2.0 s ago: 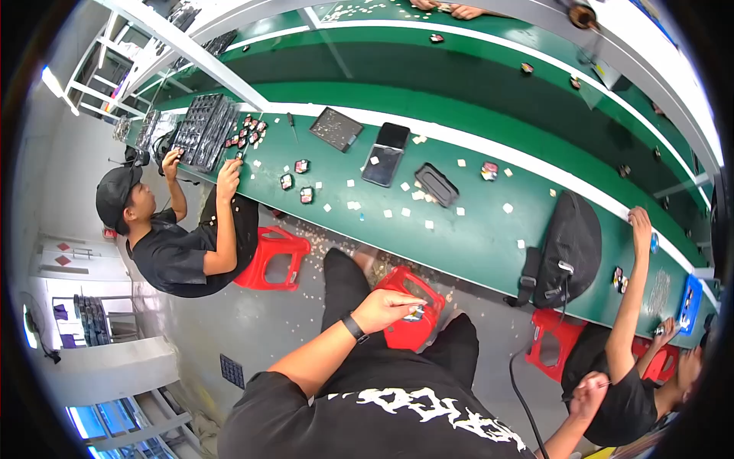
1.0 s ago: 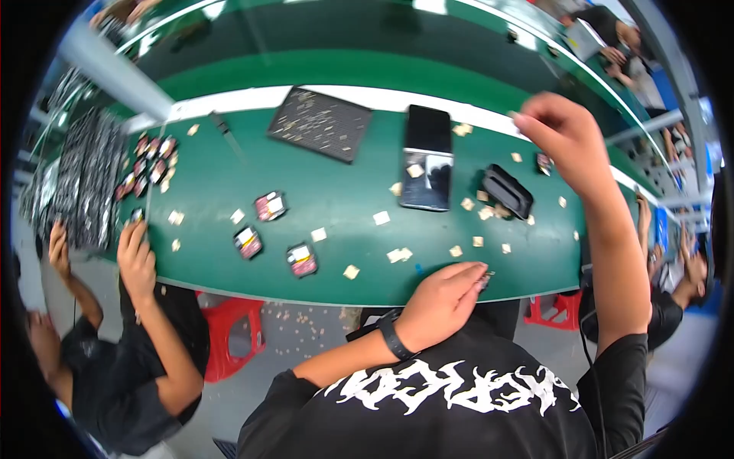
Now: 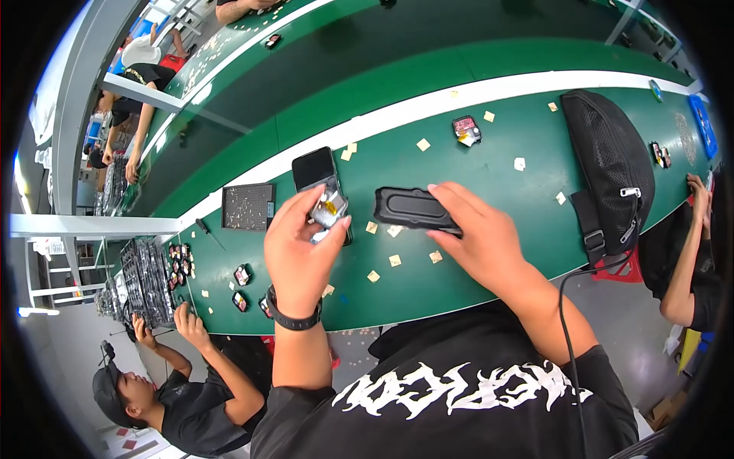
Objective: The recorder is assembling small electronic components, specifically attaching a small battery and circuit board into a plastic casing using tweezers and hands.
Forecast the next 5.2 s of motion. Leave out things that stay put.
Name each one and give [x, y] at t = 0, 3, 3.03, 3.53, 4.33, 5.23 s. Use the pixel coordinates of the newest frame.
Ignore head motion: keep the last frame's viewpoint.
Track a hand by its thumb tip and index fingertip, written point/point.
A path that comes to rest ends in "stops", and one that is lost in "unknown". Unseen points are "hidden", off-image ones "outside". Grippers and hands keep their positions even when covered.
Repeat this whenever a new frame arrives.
black casing with raised circuit board and battery: [329, 208] [384, 150] stops
black casing with red circuit board and dangling battery: [466, 130] [529, 300] [527, 300] [502, 312] [493, 317] [500, 316]
black oblong plastic tray: [417, 210] [466, 207] stops
metal tweezers: hidden hidden hidden hidden [528, 378] [530, 351]
left hand: [344, 221]/[322, 185] [519, 288]/[534, 265] [516, 289]/[532, 267] [483, 333]/[507, 282] unknown
right hand: [437, 236]/[436, 189] [531, 320]/[539, 294] [529, 316]/[535, 293] [509, 343]/[511, 333] [509, 346]/[510, 341] [504, 334]/[507, 321]

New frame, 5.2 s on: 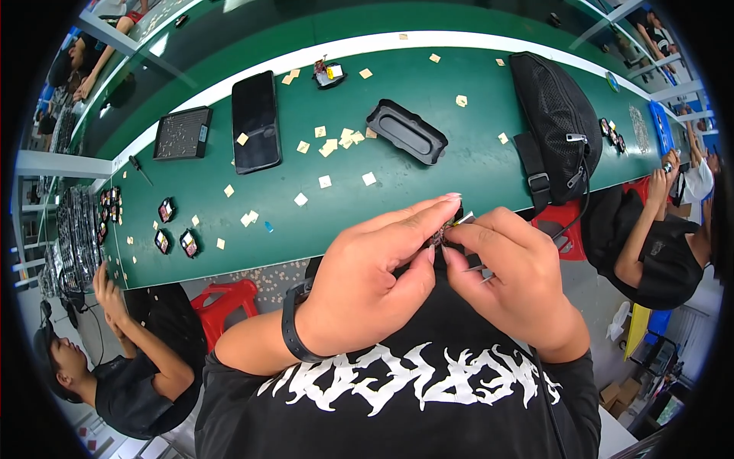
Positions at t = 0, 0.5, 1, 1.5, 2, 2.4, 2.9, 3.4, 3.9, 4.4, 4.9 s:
black casing with red circuit board and dangling battery: [447, 229] [436, 228] [440, 235] [438, 243] [437, 251] [436, 260] [432, 254] [403, 236] [389, 266] [397, 273] [401, 278]
metal tweezers: [486, 273] [477, 256] [474, 269] [467, 272] [464, 287] [502, 294] [516, 291] [452, 317] [422, 273] [430, 283] [428, 287]
left hand: [416, 257]/[453, 202] [421, 255]/[444, 195] [413, 262]/[448, 210] [416, 268]/[449, 217] [417, 272]/[450, 221] [416, 285]/[446, 233] [409, 280]/[440, 228] [388, 254]/[406, 207] [358, 282]/[391, 238] [367, 290]/[409, 242] [364, 298]/[406, 249]
right hand: [453, 256]/[457, 233] [452, 255]/[452, 235] [456, 262]/[456, 240] [450, 265]/[453, 248] [456, 280]/[456, 259] [471, 280]/[465, 258] [517, 280]/[504, 263] [457, 321]/[458, 306] [435, 284]/[444, 272] [444, 290]/[447, 277] [446, 294]/[445, 280]

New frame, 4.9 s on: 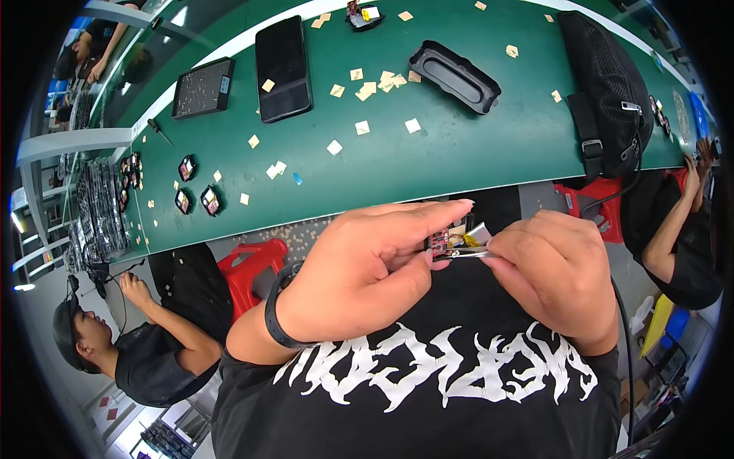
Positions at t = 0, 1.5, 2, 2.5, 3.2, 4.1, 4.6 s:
black casing with red circuit board and dangling battery: [450, 240] [448, 249] [441, 247] [434, 245] [440, 247] stops
metal tweezers: [479, 252] [478, 267] [473, 264] [486, 272] [474, 282] [467, 321] [485, 302]
left hand: [404, 260]/[457, 206] [422, 275]/[464, 210] [428, 268]/[450, 213] [415, 270]/[442, 211] [423, 278]/[446, 214] stops
right hand: [498, 262]/[500, 245] [492, 272]/[493, 255] [482, 275]/[485, 255] [487, 287]/[492, 263] [463, 280]/[462, 256] [463, 288]/[444, 280] [466, 279]/[461, 261]

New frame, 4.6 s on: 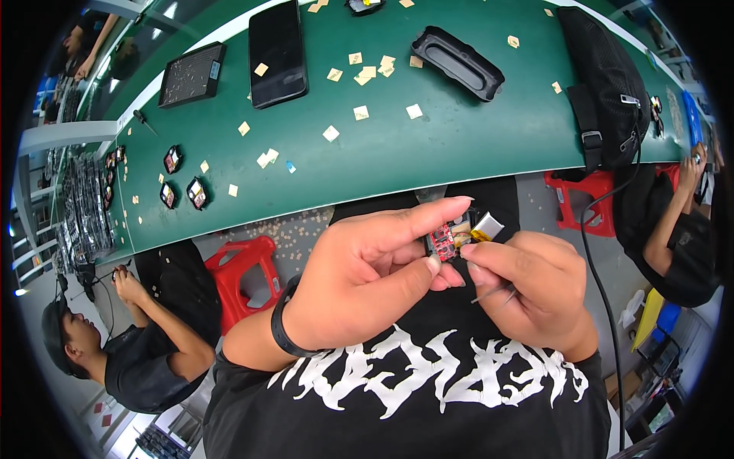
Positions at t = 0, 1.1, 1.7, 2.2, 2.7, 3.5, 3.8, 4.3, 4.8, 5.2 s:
black casing with red circuit board and dangling battery: [451, 238] [448, 237] [435, 234] [431, 234] [424, 231] [410, 241] [403, 240] [392, 262] stops
metal tweezers: [499, 294] [483, 276] [470, 272] [466, 275] [460, 272] [460, 279] [471, 311] [455, 287] [445, 285] [446, 283]
left hand: [429, 266]/[459, 198] [424, 271]/[454, 198] [415, 267]/[440, 193] [418, 273]/[435, 189] [418, 267]/[423, 188] [399, 269]/[416, 197] [388, 267]/[391, 192] [375, 286]/[384, 215] [382, 293]/[398, 228] [386, 292]/[400, 227]
right hand: [477, 270]/[474, 250] [474, 282]/[475, 274] [465, 281]/[467, 271] [458, 284]/[459, 273] [455, 285]/[454, 275] [462, 307]/[471, 293] [471, 315]/[474, 286] [500, 286]/[465, 274] [492, 273]/[455, 273] [495, 285]/[457, 270]

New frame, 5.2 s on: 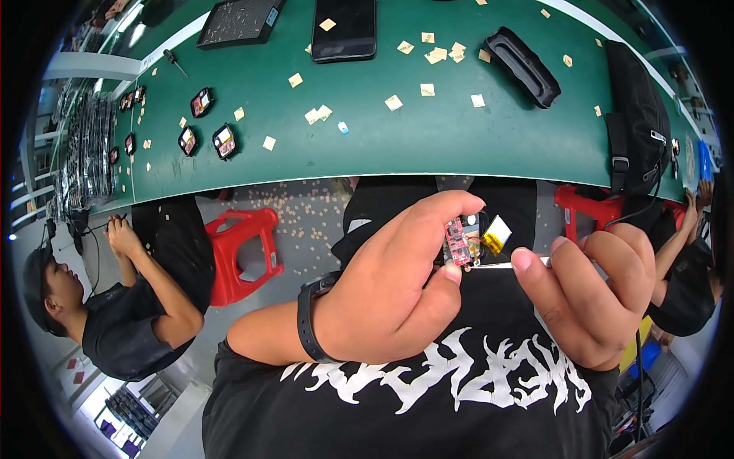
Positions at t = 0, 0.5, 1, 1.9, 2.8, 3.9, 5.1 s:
black casing with red circuit board and dangling battery: [464, 240] [457, 239] [460, 247] [469, 271] [465, 262] [457, 257] [455, 263]
metal tweezers: [508, 266] [493, 271] [486, 276] [498, 293] [491, 291] [481, 287] [479, 292]
left hand: [447, 269]/[472, 204] [437, 270]/[459, 204] [443, 277]/[466, 210] [435, 311]/[481, 232] [452, 305]/[469, 207] [433, 286]/[461, 220] [437, 297]/[465, 220]
right hand: [546, 275]/[531, 251] [529, 300]/[521, 262] [526, 310]/[517, 268] [533, 312]/[522, 274] [528, 318]/[521, 274] [517, 317]/[512, 269] [515, 312]/[509, 276]

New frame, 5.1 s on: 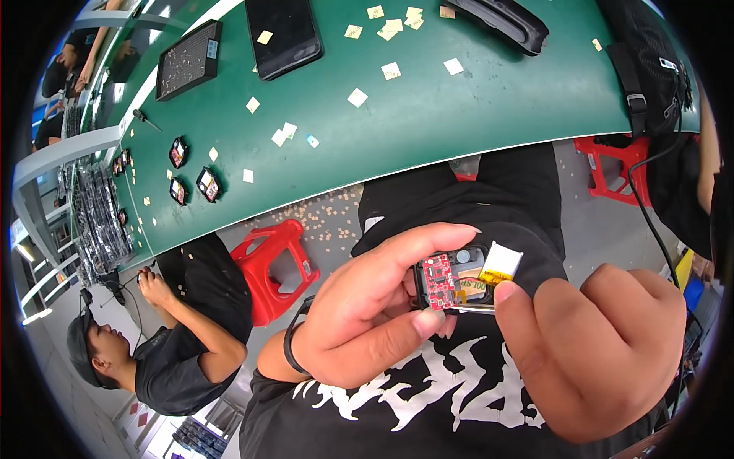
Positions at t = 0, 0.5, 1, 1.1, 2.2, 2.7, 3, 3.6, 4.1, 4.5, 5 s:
black casing with red circuit board and dangling battery: [453, 279] [459, 282] [462, 282] [459, 285] [457, 290] [459, 287] [462, 279] [419, 232] [435, 258] [436, 260] [397, 198]
metal tweezers: [486, 309] [488, 309] [506, 302] [494, 307] [486, 318] [486, 313] [487, 308] [506, 281] [506, 291] [487, 286] [536, 180]
left hand: [436, 322]/[460, 222] [439, 317]/[459, 228] [438, 320]/[458, 224] [438, 321]/[456, 224] [438, 326]/[460, 230] [446, 323]/[474, 229] [448, 302]/[471, 240] [413, 243]/[423, 192] [399, 283]/[432, 210] [393, 272]/[437, 200] [393, 221]/[408, 164]
right hand: [534, 323]/[518, 290] [533, 324]/[529, 305] [542, 336]/[533, 286] [533, 337]/[524, 289] [537, 351]/[523, 300] [540, 341]/[524, 302] [530, 342]/[518, 294] [533, 302]/[536, 263] [507, 303]/[518, 265] [501, 284]/[509, 250] [535, 191]/[545, 174]

